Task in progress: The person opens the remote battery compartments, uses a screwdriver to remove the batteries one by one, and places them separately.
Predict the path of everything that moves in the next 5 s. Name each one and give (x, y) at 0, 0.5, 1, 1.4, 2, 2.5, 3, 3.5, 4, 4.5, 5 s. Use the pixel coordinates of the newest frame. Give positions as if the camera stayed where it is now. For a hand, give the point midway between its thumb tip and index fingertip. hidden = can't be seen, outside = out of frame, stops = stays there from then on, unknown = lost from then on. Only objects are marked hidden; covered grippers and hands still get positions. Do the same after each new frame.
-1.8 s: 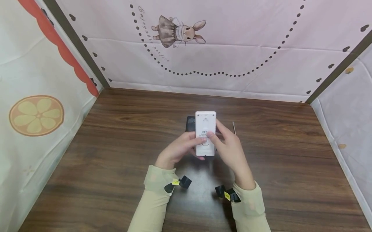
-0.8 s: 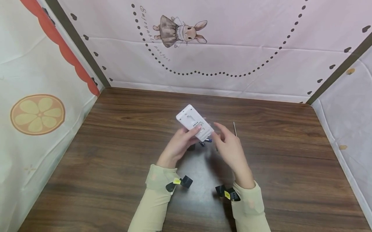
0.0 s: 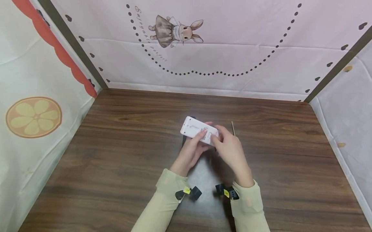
white remote control: (199, 131) (201, 134) (203, 134) (201, 133) (194, 129) (187, 129) (192, 128) (191, 128) (191, 128) (185, 124) (183, 121)
white battery cover: (212, 137) (212, 139) (217, 139) (217, 138) (214, 137) (215, 152) (214, 156) (206, 151) (211, 146) stops
screwdriver with black and yellow handle: (234, 132) (234, 132) (234, 132) (234, 132) (234, 132) (234, 132) (234, 132) (234, 132) (234, 132) (234, 132) (232, 152)
green battery: hidden hidden hidden hidden (208, 136) (201, 136) (205, 139) (203, 140) (201, 139) (196, 133) (193, 134)
dark blue and silver battery: hidden hidden hidden hidden (206, 134) (199, 134) (204, 137) (202, 137) (200, 136) (194, 131) (192, 130)
left hand: (201, 126) (202, 129) (203, 128) (200, 127) (193, 124) (185, 124) (189, 125) (186, 124) (185, 123) (180, 121) (179, 120)
right hand: (205, 131) (206, 134) (208, 134) (207, 134) (212, 137) (212, 148) (208, 150) (199, 152) (202, 146) (222, 148) (226, 152)

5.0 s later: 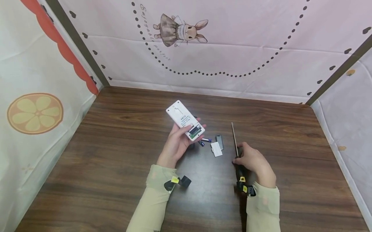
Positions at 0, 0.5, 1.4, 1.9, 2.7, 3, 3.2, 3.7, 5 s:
white remote control: (185, 121) (184, 120) (174, 117) (174, 116) (170, 114) (168, 114) (168, 114) (171, 114) (170, 117)
screwdriver with black and yellow handle: (237, 153) (241, 146) (220, 150) (220, 150) (226, 148) (225, 149) (220, 150) (224, 146) (222, 144)
green battery: (196, 133) (195, 132) (186, 129) hidden hidden hidden hidden (182, 128) hidden
dark blue and silver battery: (195, 130) (193, 130) (185, 126) (186, 125) hidden hidden hidden (181, 125) hidden
left hand: (181, 119) (180, 118) (170, 115) (171, 116) (169, 117) (167, 116) (166, 115) (163, 113) (174, 118)
right hand: (228, 153) (230, 145) (208, 151) (206, 152) (204, 151) (202, 151) (201, 150) (207, 146) (206, 149)

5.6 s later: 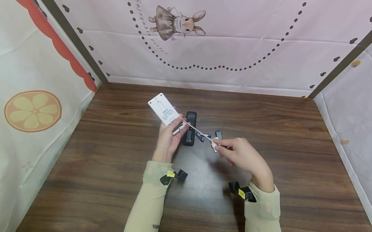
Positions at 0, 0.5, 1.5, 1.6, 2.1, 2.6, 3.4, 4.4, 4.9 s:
white remote control: (167, 113) (166, 114) (169, 113) (169, 113) (172, 113) (177, 114) (177, 113) (179, 116) (180, 116)
screwdriver with black and yellow handle: (218, 144) (219, 141) (213, 152) (214, 152) (217, 152) (228, 147) (222, 153) (224, 155) (224, 156)
green battery: hidden (178, 126) hidden hidden hidden hidden (188, 130) hidden hidden
dark blue and silver battery: hidden (176, 124) (180, 127) (180, 127) (183, 123) (188, 125) (187, 126) (190, 126) (191, 127)
left hand: (170, 113) (167, 113) (172, 113) (172, 113) (174, 118) (177, 119) (176, 116) (181, 122) (180, 122)
right hand: (206, 145) (206, 141) (201, 151) (202, 151) (204, 151) (215, 147) (209, 153) stops

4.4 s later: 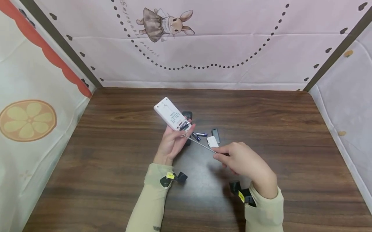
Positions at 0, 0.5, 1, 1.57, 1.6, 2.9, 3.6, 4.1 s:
white remote control: (172, 117) (173, 117) (169, 117) (165, 116) (165, 116) (165, 117) (164, 117) (167, 118)
screwdriver with black and yellow handle: (218, 153) (217, 155) (216, 154) (212, 153) (212, 153) (212, 152) (218, 147) (226, 143)
left hand: (174, 123) (174, 122) (172, 120) (169, 119) (169, 119) (167, 116) (166, 116) (170, 118)
right hand: (205, 154) (204, 154) (201, 153) (197, 151) (197, 151) (196, 150) (204, 146) (211, 141)

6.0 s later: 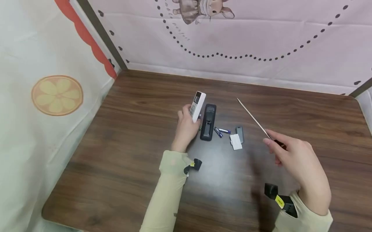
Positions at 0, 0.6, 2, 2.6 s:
white remote control: (196, 110) (191, 109) (182, 115) (189, 115)
left hand: (186, 114) (186, 112) (174, 117) (180, 114)

